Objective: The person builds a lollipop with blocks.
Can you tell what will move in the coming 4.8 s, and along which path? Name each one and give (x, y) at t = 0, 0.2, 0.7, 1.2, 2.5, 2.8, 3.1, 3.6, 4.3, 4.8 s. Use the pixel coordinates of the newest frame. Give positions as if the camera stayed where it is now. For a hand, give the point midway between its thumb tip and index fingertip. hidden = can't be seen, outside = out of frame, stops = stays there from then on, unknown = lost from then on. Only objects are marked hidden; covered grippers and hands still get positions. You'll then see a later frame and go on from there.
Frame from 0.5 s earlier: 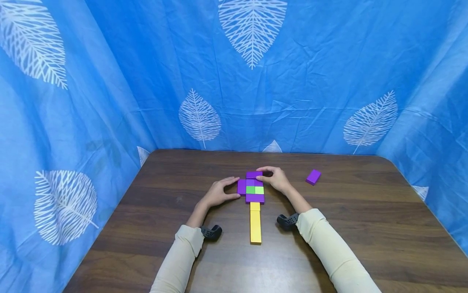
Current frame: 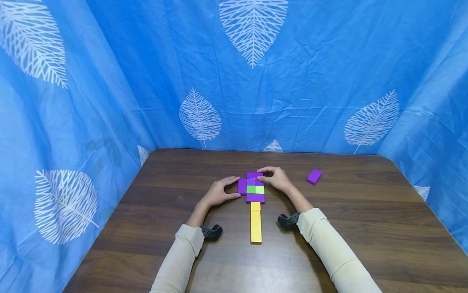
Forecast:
purple rectangular block: (314, 177) (314, 177) (314, 177) (314, 177) (314, 177) (314, 177) (314, 177) (314, 176) (314, 176) (295, 170)
right hand: (259, 174) (259, 175) (259, 174) (260, 174) (305, 164) (327, 166) (324, 171) (320, 177) (320, 176) (300, 171)

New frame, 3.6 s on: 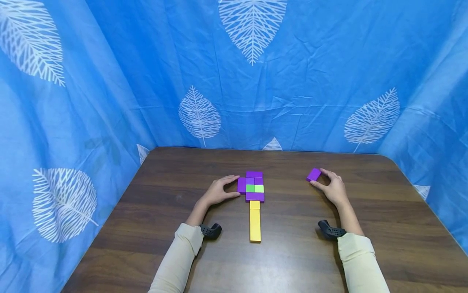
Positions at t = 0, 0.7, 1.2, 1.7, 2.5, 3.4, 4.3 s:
purple rectangular block: (314, 175) (314, 175) (295, 169) (273, 181) (268, 185) stops
right hand: (319, 175) (320, 175) (300, 170) (276, 180) (272, 185) stops

